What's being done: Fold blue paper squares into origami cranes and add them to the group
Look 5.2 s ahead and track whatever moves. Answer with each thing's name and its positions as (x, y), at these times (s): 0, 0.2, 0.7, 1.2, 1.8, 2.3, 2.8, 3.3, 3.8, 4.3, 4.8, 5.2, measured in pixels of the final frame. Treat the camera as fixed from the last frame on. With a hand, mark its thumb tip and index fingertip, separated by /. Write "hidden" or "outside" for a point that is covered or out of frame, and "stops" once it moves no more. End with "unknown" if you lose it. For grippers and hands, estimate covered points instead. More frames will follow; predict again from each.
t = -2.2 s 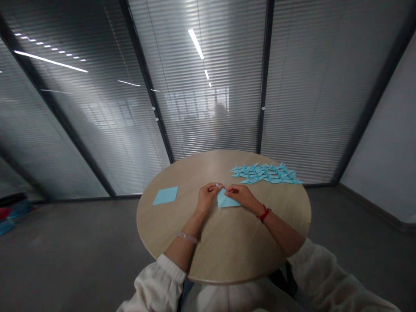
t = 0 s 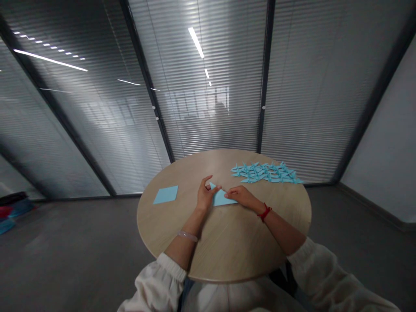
light blue origami paper: (222, 198) (217, 195) (215, 192) (219, 186) (219, 185) (223, 186) (225, 187) (225, 186) (224, 189) (224, 191) (225, 194) (227, 196)
left hand: (222, 187)/(213, 177) (216, 182)/(214, 184) (205, 178)/(209, 184) (209, 179)/(211, 180) (213, 180)/(211, 185) (220, 185)/(215, 182) (225, 190)/(216, 172) (221, 186)/(221, 183) (222, 187)/(222, 184) (224, 187)/(223, 185) (225, 188)/(225, 188) (228, 191)/(227, 190)
right hand: (224, 196)/(227, 201) (225, 194)/(226, 200) (227, 190)/(228, 198) (231, 184)/(228, 187) (230, 187)/(228, 181) (232, 184)/(229, 176) (231, 186)/(230, 180) (231, 185)/(229, 179) (228, 187)/(227, 184) (228, 188)/(227, 189) stops

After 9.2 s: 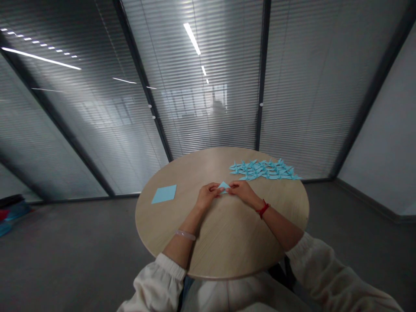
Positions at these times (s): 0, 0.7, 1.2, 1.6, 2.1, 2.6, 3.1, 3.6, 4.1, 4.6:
light blue origami paper: (224, 186) (222, 185) (224, 187) (227, 193) (227, 194) (227, 190) (227, 191) (228, 192) (226, 192) (222, 185)
left hand: (225, 189)/(223, 188) (221, 185)/(220, 185) (224, 188)/(223, 188) (227, 193)/(225, 193) (229, 195)/(227, 199) (221, 183)/(228, 192) (221, 187)/(229, 190) (225, 190)/(230, 188) (225, 190)/(229, 188) (220, 185)/(222, 184)
right hand: (225, 190)/(228, 192) (226, 186)/(226, 185) (225, 186)/(225, 186) (225, 187)/(225, 188) (224, 189)/(226, 190) (228, 184)/(227, 186) (229, 183)/(226, 186) (228, 185)/(225, 187) (226, 187)/(223, 185) (227, 185)/(225, 181)

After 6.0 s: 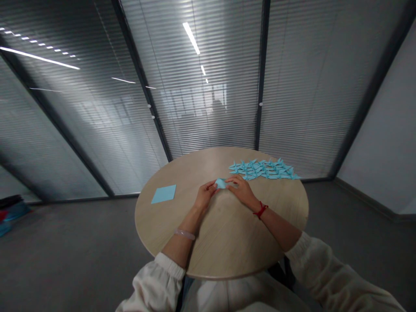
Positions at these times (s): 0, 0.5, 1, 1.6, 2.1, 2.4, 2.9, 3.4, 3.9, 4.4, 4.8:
light blue origami paper: (221, 184) (225, 186) (225, 191) (225, 190) (224, 190) (224, 190) (223, 189) (222, 190) (224, 192) (224, 189) (223, 188)
left hand: (218, 185)/(220, 181) (225, 189)/(229, 187) (225, 189)/(227, 186) (223, 190)/(226, 184) (220, 192)/(226, 183) (222, 190)/(225, 185) (223, 192)/(223, 181) (226, 191)/(225, 186) (226, 191)/(225, 192) (224, 188)/(222, 188) (224, 188)/(223, 186)

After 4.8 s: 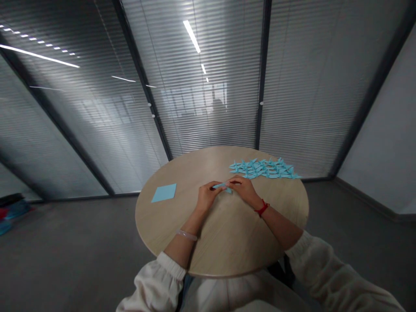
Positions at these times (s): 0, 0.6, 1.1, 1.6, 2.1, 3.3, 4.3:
left hand: (225, 187)/(224, 185) (225, 187)/(225, 186) (228, 189)/(225, 191) (226, 187)/(222, 192) (224, 187)/(221, 191) (222, 188)/(224, 190) (229, 192)/(227, 193)
right hand: (227, 183)/(226, 185) (227, 183)/(226, 184) (226, 185)/(225, 186) (225, 185)/(224, 187) (225, 189)/(229, 194) (226, 186)/(227, 190) (226, 185)/(227, 189)

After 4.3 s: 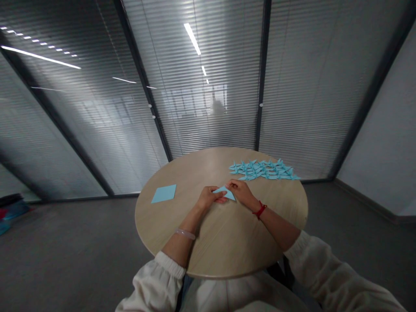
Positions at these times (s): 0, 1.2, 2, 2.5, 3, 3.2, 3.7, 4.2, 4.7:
light blue origami paper: (226, 192) (220, 185) (223, 182) (222, 181) (222, 182) (222, 183) (218, 179) stops
left hand: (228, 192)/(226, 194) (221, 185)/(220, 180) (216, 181)/(218, 181) (213, 180)/(214, 182) (214, 182)/(214, 183) (215, 183)/(210, 185) (213, 178)/(219, 182) (212, 181)/(214, 180) (214, 182)/(216, 181)
right hand: (226, 186)/(227, 190) (224, 187)/(222, 183) (231, 180)/(228, 185) unknown

